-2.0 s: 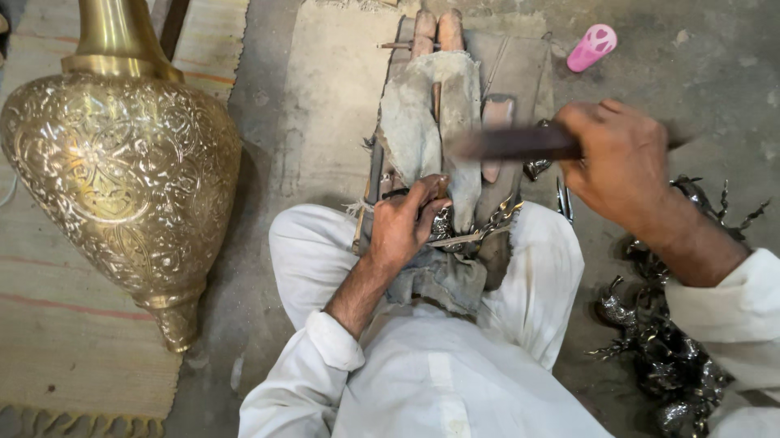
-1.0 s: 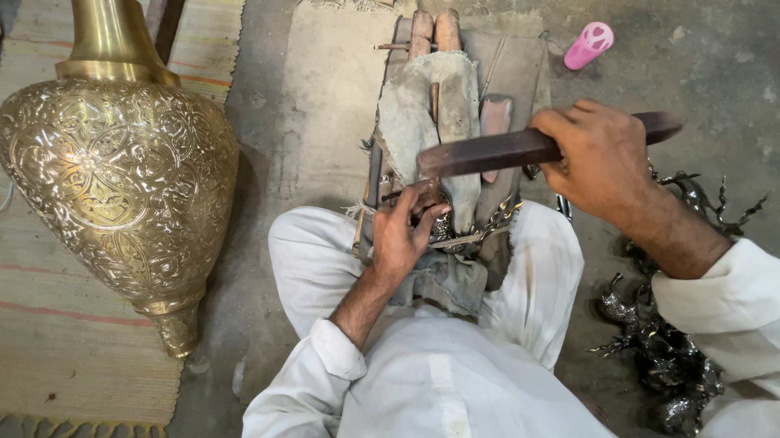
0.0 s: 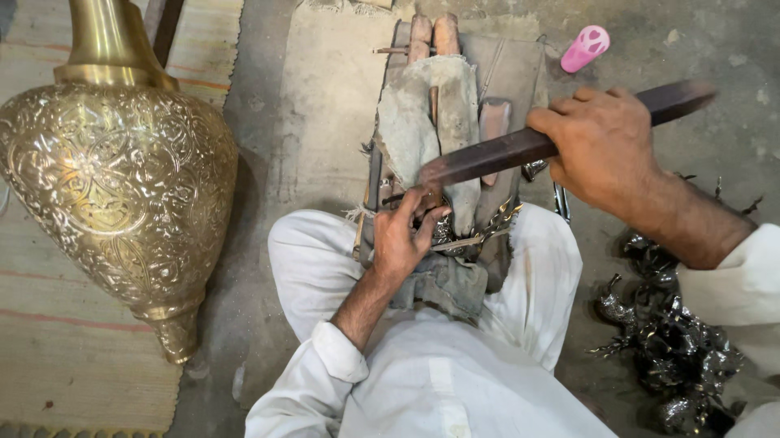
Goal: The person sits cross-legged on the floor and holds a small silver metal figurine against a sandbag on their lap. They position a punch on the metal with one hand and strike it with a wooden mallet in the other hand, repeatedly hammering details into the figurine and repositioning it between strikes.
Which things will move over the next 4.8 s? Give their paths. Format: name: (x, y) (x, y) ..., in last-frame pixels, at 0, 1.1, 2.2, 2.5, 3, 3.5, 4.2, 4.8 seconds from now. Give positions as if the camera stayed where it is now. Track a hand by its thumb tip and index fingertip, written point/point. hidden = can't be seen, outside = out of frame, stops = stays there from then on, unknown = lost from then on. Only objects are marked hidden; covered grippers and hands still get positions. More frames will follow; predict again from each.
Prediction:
dark wooden mallet stick: (565, 135) (580, 139) (571, 228) (548, 230) (564, 233) (547, 239) (563, 235) (528, 235)
small brown punch: (428, 197) (431, 197) (474, 203) (476, 203) (476, 205) (473, 208) (472, 208) (477, 194)
left hand: (447, 208)/(429, 187) (444, 213)/(434, 186) (460, 219)/(476, 192) (457, 217)/(481, 189) (458, 221)/(475, 196) (454, 221)/(476, 199) (458, 220)/(477, 198) (462, 211)/(481, 182)
right hand: (554, 154)/(547, 130) (560, 151)/(549, 126) (543, 255)/(568, 235) (555, 253)/(570, 222) (555, 254)/(576, 231) (551, 264)/(570, 239) (559, 258)/(572, 230) (521, 263)/(535, 249)

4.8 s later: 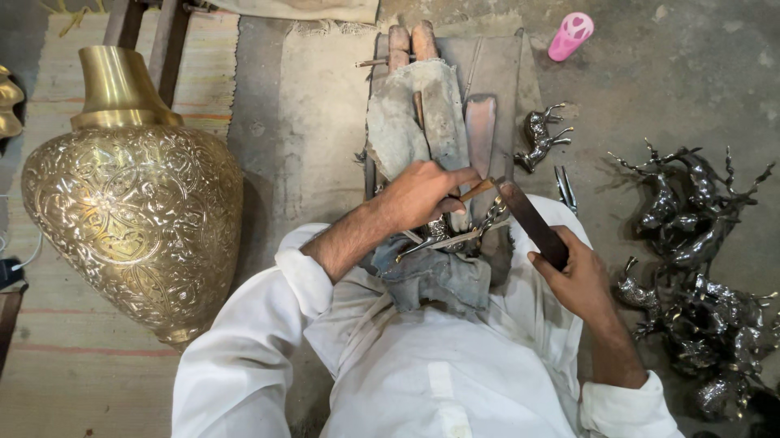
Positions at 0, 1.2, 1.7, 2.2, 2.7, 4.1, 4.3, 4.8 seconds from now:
dark wooden mallet stick: (534, 226) (555, 206) (552, 206) (576, 201) (577, 217) (513, 132) (544, 101) (555, 87)
small brown punch: (475, 191) (475, 190) (475, 192) (477, 193) (476, 192) (414, 169) stops
left hand: (462, 209)/(478, 178) (461, 210)/(474, 179) (462, 210)/(477, 179) (461, 211)/(477, 181) (459, 213)/(476, 181) (432, 179)/(406, 167) stops
right hand: (530, 256)/(544, 240) (559, 227)/(572, 205) (552, 225)/(566, 206) (551, 226)/(566, 210) (559, 225)/(577, 206) (516, 152)/(509, 119) (523, 116)/(498, 95) (534, 109)/(502, 83)

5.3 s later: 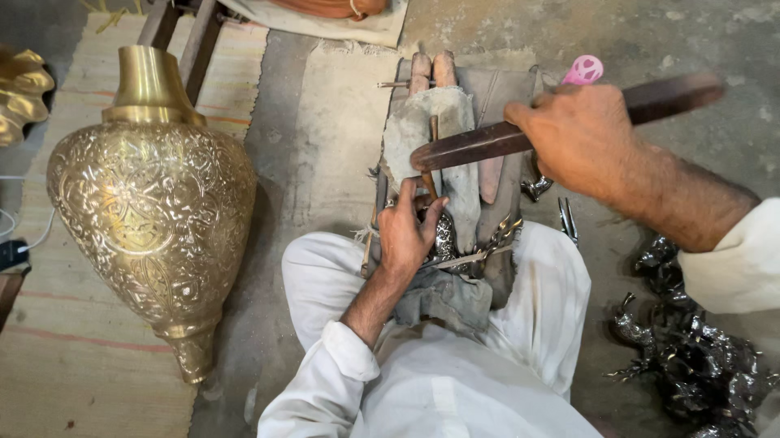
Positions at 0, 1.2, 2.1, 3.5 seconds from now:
dark wooden mallet stick: (565, 123) (547, 118) (559, 227) (553, 245)
small brown punch: (429, 186) (427, 187) (363, 200) (481, 209)
left hand: (443, 197)/(423, 182) (442, 198)/(421, 182) (384, 211)/(367, 197) (464, 227)/(486, 198)
right hand: (545, 139)/(528, 117) (543, 142)/(523, 108) (540, 255)/(548, 245) (534, 266)/(553, 255)

